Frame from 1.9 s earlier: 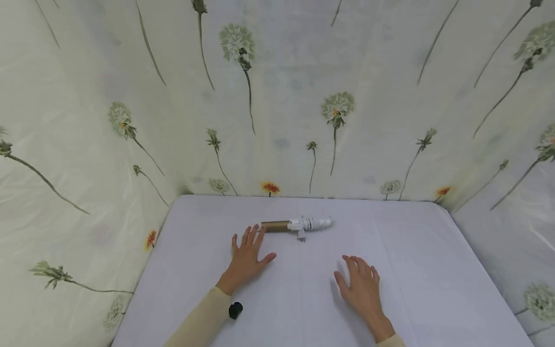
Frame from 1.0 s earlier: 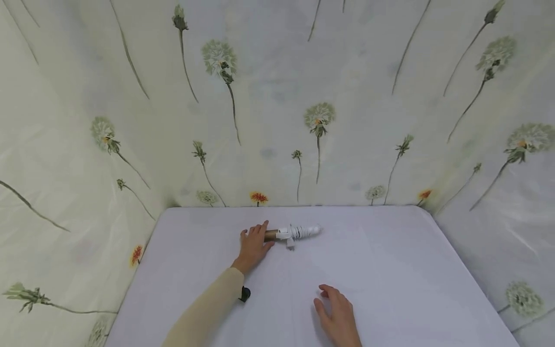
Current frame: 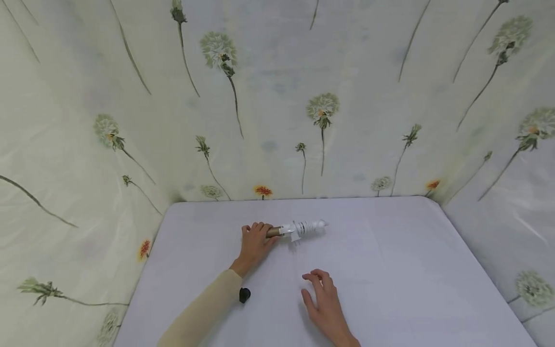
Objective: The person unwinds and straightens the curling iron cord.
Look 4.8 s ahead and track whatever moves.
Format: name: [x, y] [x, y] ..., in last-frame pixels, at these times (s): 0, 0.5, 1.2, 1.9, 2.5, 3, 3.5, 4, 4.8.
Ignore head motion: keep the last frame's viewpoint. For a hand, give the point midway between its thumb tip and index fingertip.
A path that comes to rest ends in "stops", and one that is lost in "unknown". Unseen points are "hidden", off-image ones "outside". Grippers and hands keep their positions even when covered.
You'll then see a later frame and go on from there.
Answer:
white and gold curling iron with cord: [290, 229] [293, 232] [293, 233] [293, 232] [295, 240] [299, 249] [295, 251] [291, 250] [291, 243]
left hand: [287, 231] [287, 233] [288, 234] [290, 234] [290, 241] [291, 245] [286, 249] [283, 250] [280, 247]
right hand: [313, 278] [305, 239] [302, 234] [308, 230] [310, 234] [310, 230] [316, 228] [321, 228] [326, 234]

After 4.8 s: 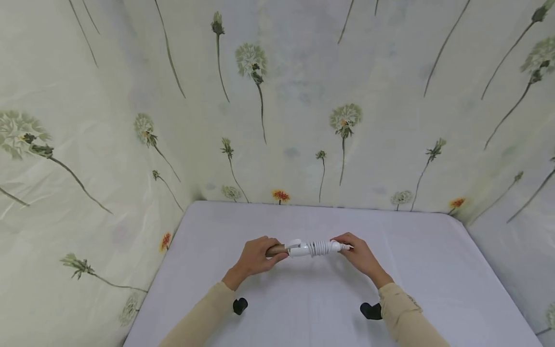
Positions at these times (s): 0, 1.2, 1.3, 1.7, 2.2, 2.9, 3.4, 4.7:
right hand: [341, 242] [334, 266] [333, 269] [331, 281] [324, 290] [324, 290] [327, 276] [336, 237]

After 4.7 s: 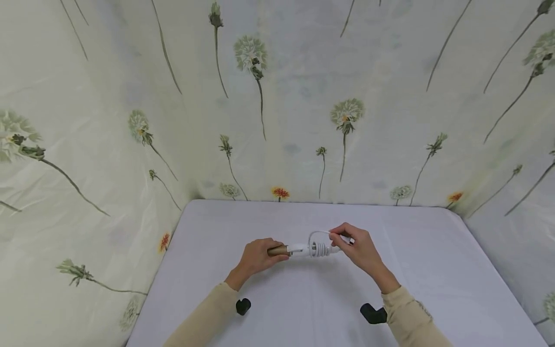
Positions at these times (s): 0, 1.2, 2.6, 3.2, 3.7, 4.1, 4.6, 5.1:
white and gold curling iron with cord: [305, 250] [306, 259] [309, 261] [306, 252] [305, 248] [306, 246] [310, 246] [313, 248]
right hand: [339, 235] [345, 230] [348, 254] [348, 259] [348, 264] [337, 255] [333, 259] [335, 260]

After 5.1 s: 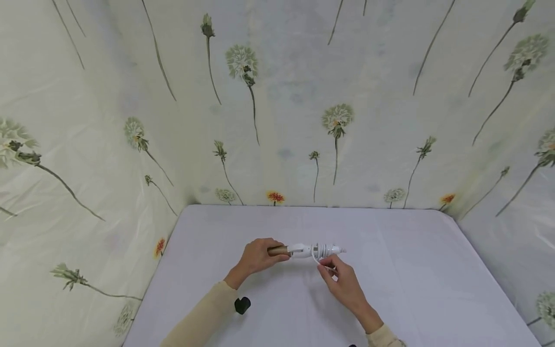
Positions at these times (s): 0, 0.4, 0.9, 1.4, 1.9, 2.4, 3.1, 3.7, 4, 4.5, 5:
white and gold curling iron with cord: [306, 251] [304, 260] [304, 260] [306, 263] [305, 261] [306, 262] [307, 268] [307, 264] [307, 259] [307, 252] [304, 252]
left hand: [297, 250] [294, 257] [294, 258] [297, 260] [296, 259] [297, 260] [297, 265] [296, 263] [297, 258] [299, 251] [295, 252]
right hand: [328, 262] [327, 259] [328, 255] [331, 247] [335, 240] [337, 235] [341, 238] [341, 244] [340, 253] [331, 266] [324, 272]

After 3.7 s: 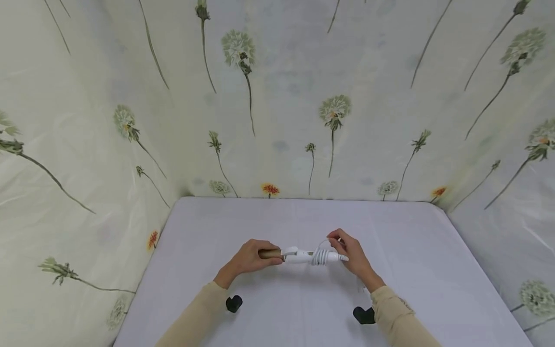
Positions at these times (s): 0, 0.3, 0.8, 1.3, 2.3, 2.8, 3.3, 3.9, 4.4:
white and gold curling iron with cord: [303, 256] [303, 252] [303, 244] [300, 244] [298, 242] [298, 242] [297, 245] [297, 252] [296, 253]
left hand: [292, 256] [293, 251] [295, 244] [291, 244] [289, 241] [289, 241] [288, 245] [288, 250] [287, 251]
right hand: [337, 237] [335, 245] [326, 258] [320, 264] [320, 259] [324, 256] [324, 249] [327, 243] [327, 243]

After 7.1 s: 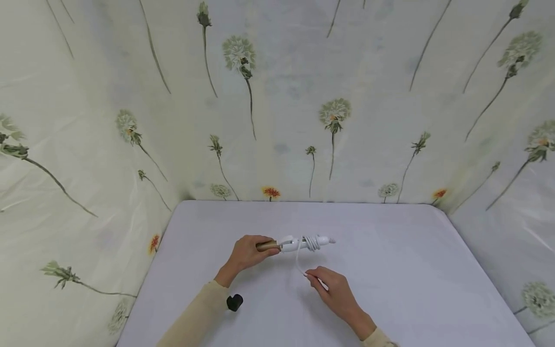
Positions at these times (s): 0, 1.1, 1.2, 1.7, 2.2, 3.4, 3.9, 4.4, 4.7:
white and gold curling iron with cord: [296, 244] [297, 249] [297, 250] [298, 253] stops
left hand: [287, 244] [288, 248] [289, 249] stops
right hand: [316, 273] [323, 258] [323, 256] [328, 250] [330, 243] [333, 236] [335, 239] [335, 247] [334, 250]

